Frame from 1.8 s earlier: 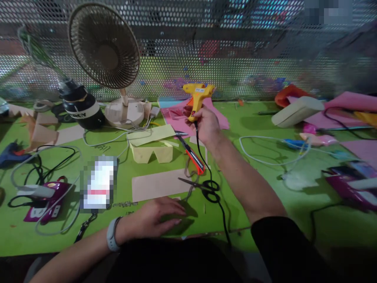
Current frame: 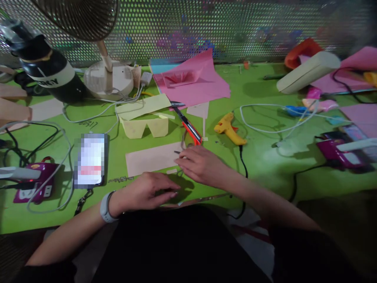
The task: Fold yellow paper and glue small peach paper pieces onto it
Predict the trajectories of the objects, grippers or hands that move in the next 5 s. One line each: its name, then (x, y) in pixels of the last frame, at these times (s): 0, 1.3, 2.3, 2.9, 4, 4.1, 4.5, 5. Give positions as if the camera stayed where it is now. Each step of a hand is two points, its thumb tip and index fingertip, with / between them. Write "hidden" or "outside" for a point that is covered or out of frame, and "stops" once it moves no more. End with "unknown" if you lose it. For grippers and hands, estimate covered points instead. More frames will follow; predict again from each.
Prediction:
left hand: (176, 197)/(183, 193) (171, 191)/(177, 192) (175, 198)/(180, 198) (174, 203)/(176, 206) (173, 199)/(178, 203) (174, 197)/(179, 201) (171, 191)/(175, 196) (171, 184)/(178, 180)
right hand: (182, 165)/(177, 163) (239, 115)/(231, 112) (185, 154)/(177, 154) (168, 181)/(162, 181) (173, 168)/(164, 165) (179, 154)/(172, 152) (194, 74)/(186, 76) (199, 100)/(193, 100)

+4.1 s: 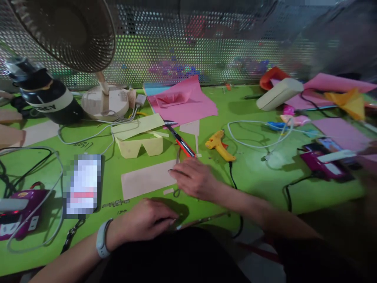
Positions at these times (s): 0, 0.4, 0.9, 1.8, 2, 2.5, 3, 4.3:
folded pink paper craft: (173, 100) (171, 99) (180, 104) hidden hidden hidden hidden hidden
left hand: (174, 222)/(179, 225) (171, 215)/(175, 219) (170, 207)/(177, 201) (25, 158)/(48, 147) (139, 184)/(143, 176) (161, 208)/(163, 211) (162, 206)/(165, 210) (160, 181)/(159, 185)
right hand: (177, 174)/(170, 171) (186, 96)/(179, 98) (192, 122)/(187, 121) (185, 194)/(174, 182) (182, 191)/(173, 185) (169, 185)/(160, 181) (170, 183)/(161, 180) (213, 154)/(211, 143)

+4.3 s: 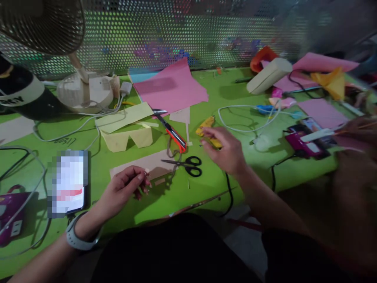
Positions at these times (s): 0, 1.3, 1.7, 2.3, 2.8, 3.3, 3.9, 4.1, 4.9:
yellow hot glue gun: (208, 130) (173, 175) (170, 176) (169, 175) (171, 173) (208, 137) (205, 138) stops
small peach paper piece: (147, 172) (138, 166) (138, 167) (139, 168) (141, 169) (144, 168) (147, 173) (149, 175) (150, 174)
left hand: (148, 174)/(148, 178) (136, 167)/(139, 169) (137, 170)/(140, 171) (138, 172)/(141, 171) (139, 171)/(142, 171) (141, 170)/(143, 173) (145, 174)/(146, 177) (147, 177)/(147, 180) (146, 176)/(149, 179)
right hand: (202, 142)/(200, 131) (169, 186)/(169, 179) (168, 187)/(168, 180) (168, 186)/(168, 180) (173, 180)/(170, 171) (209, 143)/(209, 134) (166, 175)/(156, 177) (163, 177)/(153, 179) (160, 175)/(152, 176)

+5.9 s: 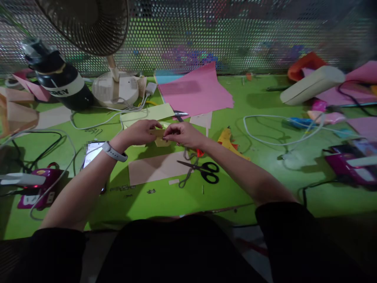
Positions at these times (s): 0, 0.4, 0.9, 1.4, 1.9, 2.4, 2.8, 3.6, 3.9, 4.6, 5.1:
left hand: (155, 137)/(162, 129) (154, 138)/(163, 132) (157, 138)/(164, 131) (162, 140)/(166, 133) (161, 139)/(164, 131) (163, 138)/(160, 132) (154, 133)/(151, 125) (156, 187)/(157, 187) (158, 184)/(160, 182) (156, 180)/(158, 178) (156, 182)/(158, 182)
right hand: (164, 139)/(164, 139) (164, 139)/(165, 139) (166, 139)/(165, 139) (166, 139)/(165, 139) (167, 137)/(166, 137) (193, 150)/(192, 152) (203, 167)/(200, 166) (191, 177)/(181, 172) (244, 155)/(238, 148) (237, 128)/(232, 126) (241, 130)/(235, 126)

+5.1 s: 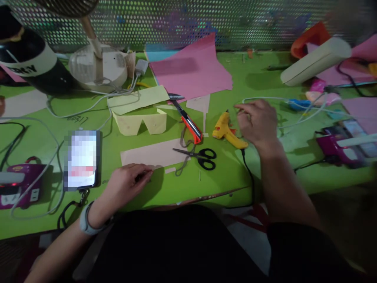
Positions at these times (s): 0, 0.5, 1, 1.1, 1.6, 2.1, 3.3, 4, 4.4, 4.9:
yellow hot glue gun: (226, 130) (226, 130) (226, 130) (226, 130) (226, 130) (226, 130) (247, 118) (182, 158) stops
small peach paper piece: hidden hidden (154, 169) (153, 168) (156, 169) (156, 171) (154, 162) (147, 153) stops
left hand: (150, 174)/(153, 172) (150, 178)/(153, 177) (150, 174)/(153, 172) (149, 172)/(153, 170) (150, 172)/(153, 175) (153, 176)/(157, 179) (151, 165)/(154, 167) (147, 156)/(150, 155) stops
right hand: (238, 115)/(232, 110) (169, 177)/(157, 165) (169, 174)/(157, 163) (170, 176)/(156, 165) (170, 175)/(159, 168) (161, 173)/(159, 175) (242, 131)/(244, 122) (189, 172)/(182, 165) stops

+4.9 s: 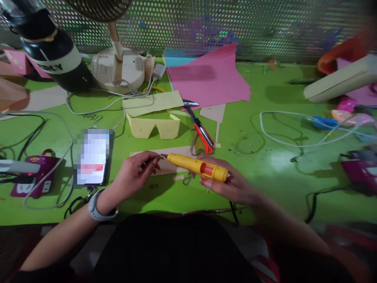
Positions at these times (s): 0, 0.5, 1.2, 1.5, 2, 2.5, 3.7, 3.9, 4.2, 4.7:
yellow hot glue gun: (197, 167) (206, 158) (249, 146) (257, 149) stops
yellow paper glasses: (154, 127) (154, 127) (154, 127) (154, 127) (154, 127) (154, 127) (154, 127) (154, 127) (159, 125) (162, 125)
small peach paper piece: (160, 156) (162, 158) (167, 162) (169, 166) (169, 169) (169, 168) (173, 137) (171, 138) (175, 134) (179, 134)
left hand: (159, 161)/(161, 160) (159, 162)/(161, 162) (163, 163)/(165, 164) (166, 168)/(165, 172) (168, 171)/(166, 174) (168, 171)/(167, 175) (162, 147)/(155, 134) (166, 140)/(166, 134) (171, 135)/(168, 136) (175, 135)/(172, 138)
right hand: (200, 181)/(195, 174) (207, 173)/(202, 164) (242, 152)/(243, 142) (191, 166)/(184, 166) (180, 173)/(173, 172) (179, 174)/(173, 172) (173, 139)/(174, 138) (172, 140)/(173, 139) (176, 137)/(176, 135) (182, 138)/(183, 134)

